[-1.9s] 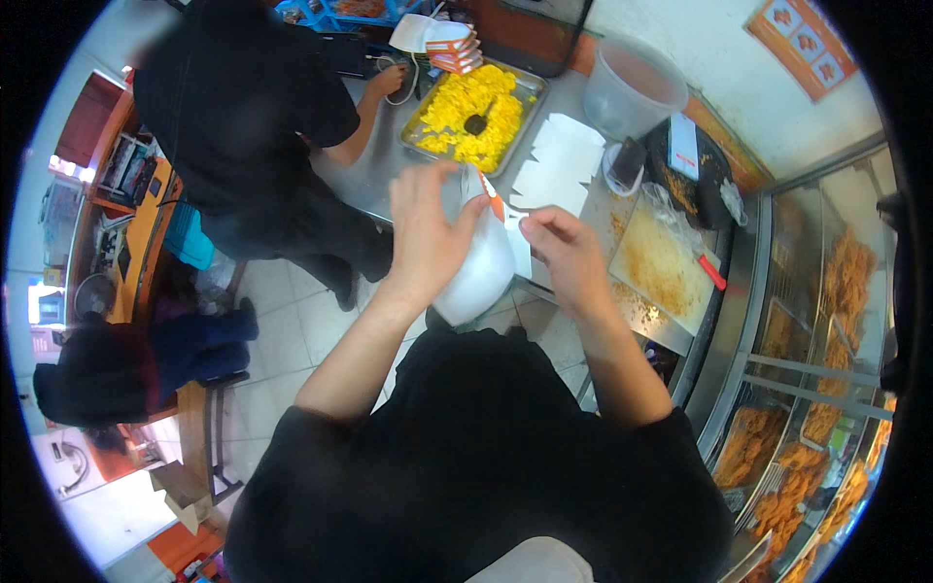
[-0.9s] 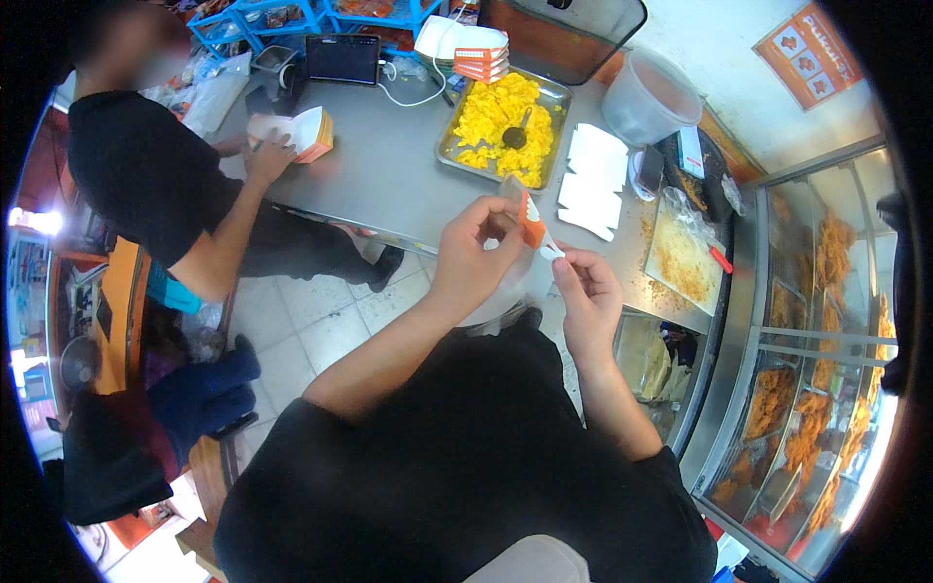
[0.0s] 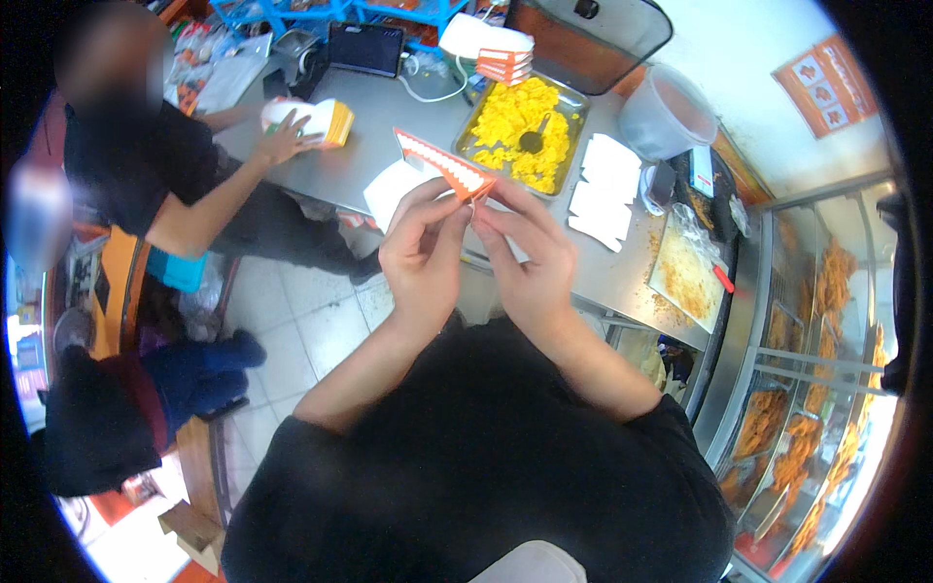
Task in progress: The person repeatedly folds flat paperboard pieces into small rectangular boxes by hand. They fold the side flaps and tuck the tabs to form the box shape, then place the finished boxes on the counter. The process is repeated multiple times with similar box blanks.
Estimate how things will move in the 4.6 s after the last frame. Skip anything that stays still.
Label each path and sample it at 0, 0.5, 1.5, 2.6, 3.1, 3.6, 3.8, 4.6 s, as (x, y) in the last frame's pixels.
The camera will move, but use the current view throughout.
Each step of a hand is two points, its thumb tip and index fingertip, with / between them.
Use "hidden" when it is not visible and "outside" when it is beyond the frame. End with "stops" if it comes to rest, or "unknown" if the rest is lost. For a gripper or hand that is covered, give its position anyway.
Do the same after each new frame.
white paperboard food box with orange, yellow and green print: (430, 178) (504, 226) (370, 151) (369, 142) (369, 142) (369, 142) (369, 142) hidden
white paperboard food box with orange, yellow and green print: (605, 191) (605, 191) (607, 190) (569, 232) (484, 400) (483, 405) (454, 387) (375, 304)
left hand: (461, 216)/(461, 198) (458, 222)/(456, 196) (382, 180)/(359, 197) (534, 241)/(507, 194) (435, 404)/(438, 383) (418, 388)/(413, 374) (385, 348)/(377, 340) (412, 338)/(401, 322)
right hand: (480, 227)/(481, 206) (546, 218)/(545, 198) (593, 249)/(593, 231) (622, 216)/(612, 203) (467, 360)/(466, 342) (464, 361)/(465, 362) (454, 338)/(449, 343) (437, 337)/(427, 325)

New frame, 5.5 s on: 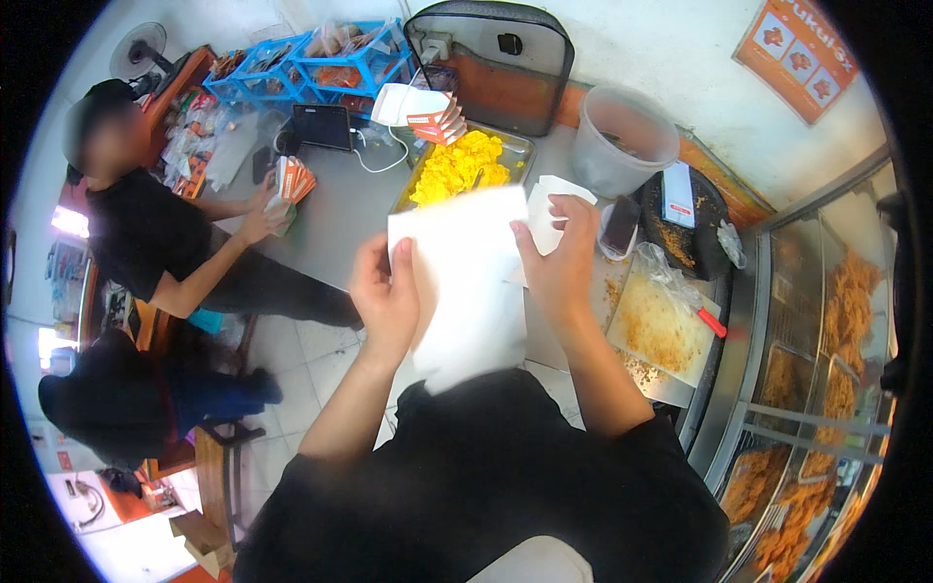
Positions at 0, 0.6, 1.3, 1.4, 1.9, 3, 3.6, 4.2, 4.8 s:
white paperboard food box with orange, yellow and green print: (464, 284) (525, 279) (550, 264) (553, 264) (532, 257) (406, 367) (443, 432) (550, 483) (560, 438)
left hand: (406, 248)/(402, 237) (496, 266)/(498, 265) (511, 256)/(516, 253) (518, 257)/(524, 253) (499, 263)/(504, 258) (386, 404)/(389, 382) (392, 421)/(398, 414) (501, 446)/(508, 441) (531, 406)/(519, 406)
right hand: (523, 231)/(542, 217) (542, 250)/(543, 235) (533, 265)/(532, 254) (536, 265)/(535, 253) (509, 265)/(510, 256) (408, 379)/(403, 368) (433, 425)/(450, 414) (519, 461)/(535, 429) (586, 462)/(600, 452)

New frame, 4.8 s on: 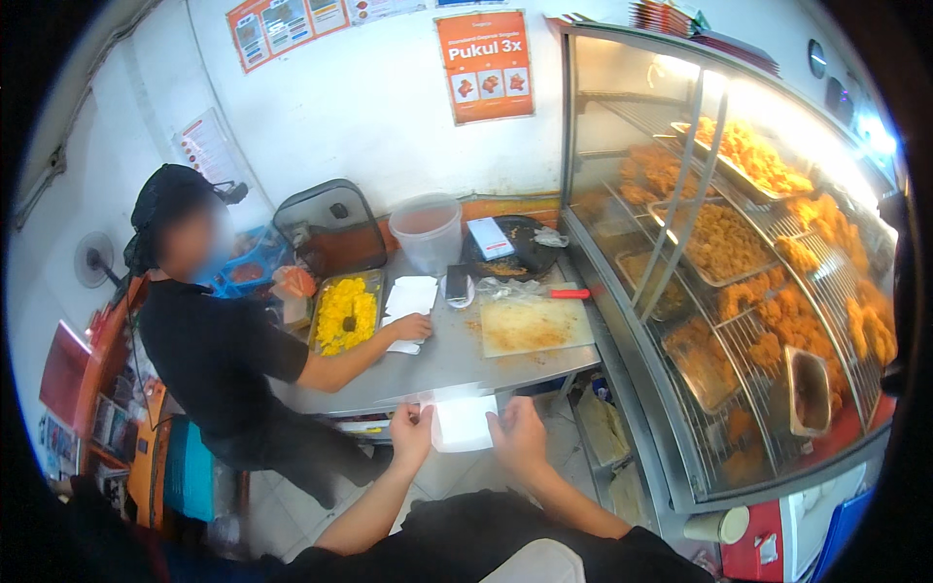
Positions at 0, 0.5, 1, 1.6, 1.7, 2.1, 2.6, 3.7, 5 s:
white paperboard food box with orange, yellow and green print: (464, 418) (418, 389) (406, 302) (361, 299) (365, 310) (381, 373) (372, 429) (298, 413) (265, 457)
left hand: (431, 410)/(423, 414) (401, 373)/(411, 372) (410, 296)/(413, 295) (386, 289)/(382, 281) (382, 300)/(372, 293) (353, 380)/(348, 379) (329, 446)/(335, 441) (318, 431)/(311, 429) (285, 475)/(269, 474)
right hand: (492, 420)/(501, 408) (464, 375)/(463, 377) (435, 290)/(437, 292) (387, 280)/(388, 275) (388, 287)/(390, 282) (418, 368)/(413, 363) (341, 412)/(331, 413) (305, 416)/(296, 409) (283, 451)/(286, 475)

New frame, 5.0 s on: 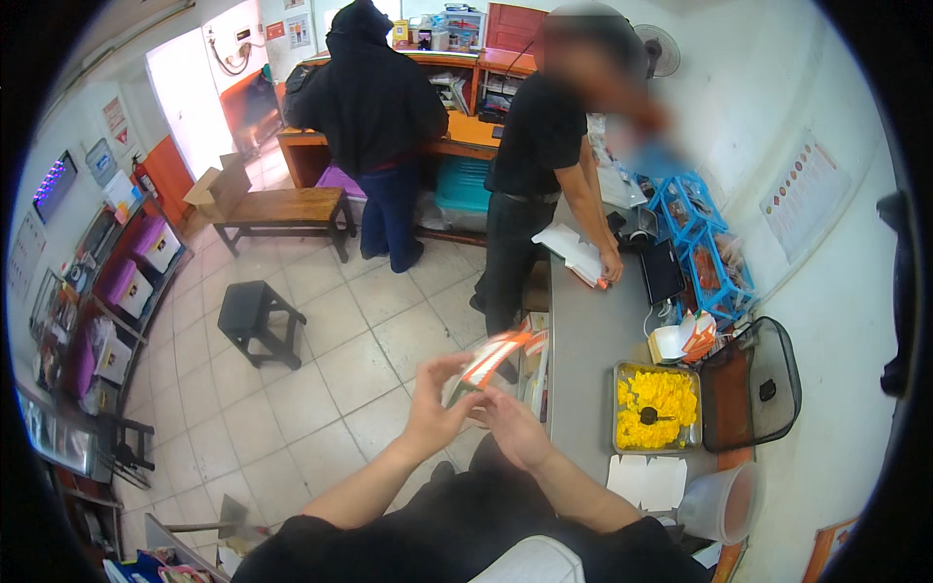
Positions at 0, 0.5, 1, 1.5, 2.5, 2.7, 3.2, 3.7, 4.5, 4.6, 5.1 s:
white paperboard food box with orange, yellow and green print: (496, 364) (403, 434) (389, 474) (385, 459) (395, 462) (411, 462) (418, 465) (369, 484) (334, 474) (326, 467) (353, 411)
left hand: (472, 389)/(473, 369) (356, 415)/(353, 403) (338, 454)/(333, 439) (342, 449)/(332, 436) (350, 442)/(332, 427) (368, 449)/(344, 423) (359, 448)/(339, 429) (336, 456)/(335, 450) (320, 464)/(311, 465) (322, 462)/(314, 458) (342, 455)/(344, 425)
right hand: (503, 395)/(473, 387) (414, 386)/(410, 390) (387, 426)/(378, 428) (388, 415)/(383, 417) (392, 418)/(388, 423) (389, 423)/(389, 422) (378, 422)/(378, 423) (366, 458)/(362, 456) (344, 470)/(341, 465) (341, 462)/(339, 457) (364, 416)/(360, 396)

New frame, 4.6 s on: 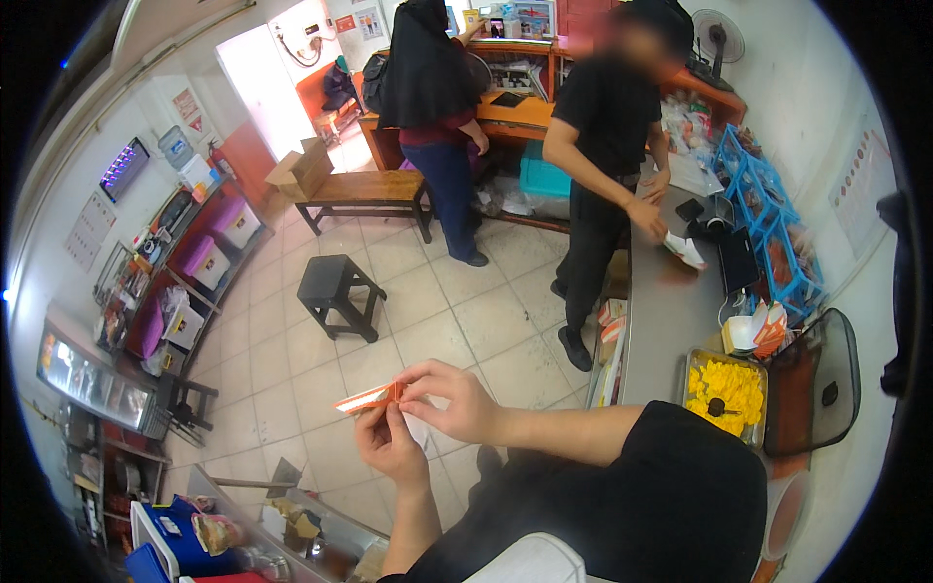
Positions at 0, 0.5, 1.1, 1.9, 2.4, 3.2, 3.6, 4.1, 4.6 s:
white paperboard food box with orange, yellow and green print: (394, 408) (430, 352) (408, 390) (644, 404) stops
white paperboard food box with orange, yellow and green print: hidden hidden (705, 479) (705, 479) (701, 480) (665, 334) (504, 294) (401, 339) (403, 339)
left hand: (390, 408)/(383, 403) (413, 398)/(419, 370) (378, 385)/(393, 379) (518, 384)/(516, 379) (586, 399)/(583, 393) (643, 330)/(641, 325) (480, 279)/(474, 237) (367, 315)/(368, 307) (387, 303)/(385, 293)
right hand: (410, 405)/(409, 400) (440, 360)/(439, 339) (425, 363)/(415, 352) (688, 412)/(696, 416) (663, 482)/(677, 476) (716, 372)/(722, 358) (533, 283)/(529, 278) (396, 302)/(401, 300) (424, 310)/(425, 309)

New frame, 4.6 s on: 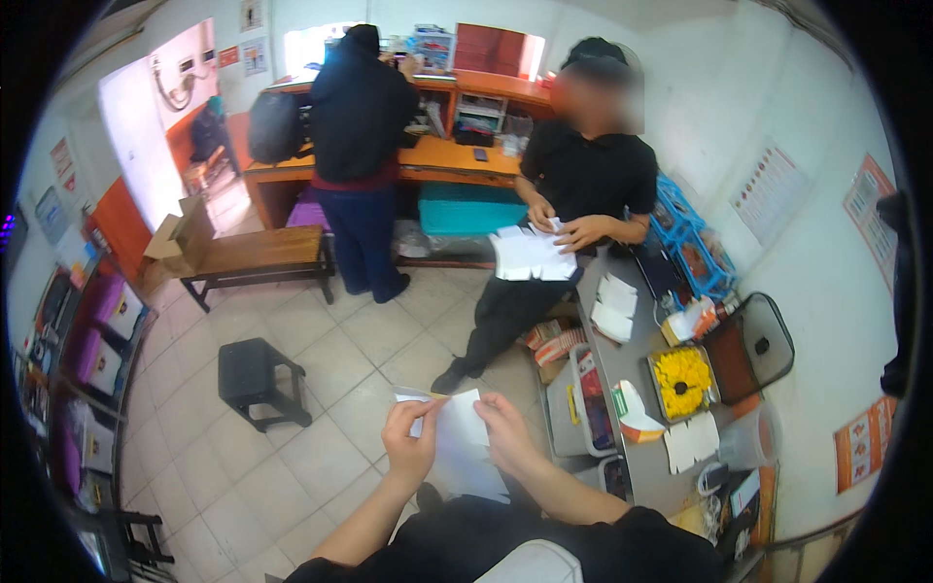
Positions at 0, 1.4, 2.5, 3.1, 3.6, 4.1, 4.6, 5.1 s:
white paperboard food box with orange, yellow and green print: (459, 442) (492, 370) (555, 390) (599, 382) (601, 350) (610, 338) (591, 341) (568, 368)
left hand: (434, 413)/(430, 403) (517, 411)/(517, 386) (537, 380)/(533, 379) (560, 363)/(559, 364) (568, 354)/(568, 354) (580, 347)/(579, 346) (535, 355)/(532, 362) (529, 383)/(520, 369)
right hand: (476, 406)/(473, 405) (524, 391)/(527, 387) (547, 374)/(545, 366) (600, 347)/(599, 343) (592, 349)/(582, 345) (598, 344)/(588, 336) (592, 371)/(567, 354) (587, 353)/(570, 353)

